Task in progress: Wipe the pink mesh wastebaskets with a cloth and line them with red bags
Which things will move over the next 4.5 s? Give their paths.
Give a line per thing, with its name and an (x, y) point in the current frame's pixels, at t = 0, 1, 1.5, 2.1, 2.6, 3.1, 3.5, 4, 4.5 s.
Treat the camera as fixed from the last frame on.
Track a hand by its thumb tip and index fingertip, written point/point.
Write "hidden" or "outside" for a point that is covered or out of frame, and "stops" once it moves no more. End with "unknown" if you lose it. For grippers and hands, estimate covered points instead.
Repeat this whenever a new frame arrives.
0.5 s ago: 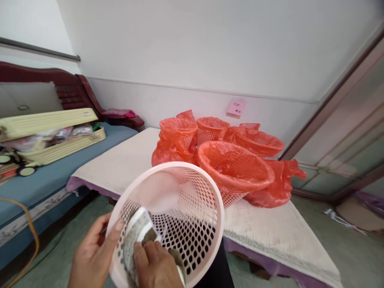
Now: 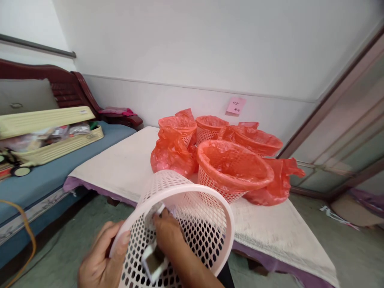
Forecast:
pale pink mesh wastebasket: (173, 228) (174, 222) (180, 228) (175, 231) (181, 224) (185, 237) (186, 238) (180, 234) (178, 235)
gray and white cleaning cloth: (153, 244) (141, 233) (159, 252) (143, 249) (144, 226) (163, 255) (157, 247) (142, 243) (147, 233)
left hand: (128, 234)/(130, 228) (129, 218)/(125, 212) (133, 237)/(138, 231) (130, 217)/(133, 207) (129, 232)/(127, 226) (133, 248)/(139, 235) (138, 240)/(144, 227) (138, 209)/(136, 202) (131, 223)/(133, 216)
right hand: (160, 227)/(155, 217) (131, 269)/(134, 239) (165, 222)/(159, 213) (139, 284)/(141, 272) (126, 277)/(141, 227) (172, 229)/(166, 221) (158, 251)/(149, 238) (137, 269)/(133, 250) (153, 253)/(143, 237)

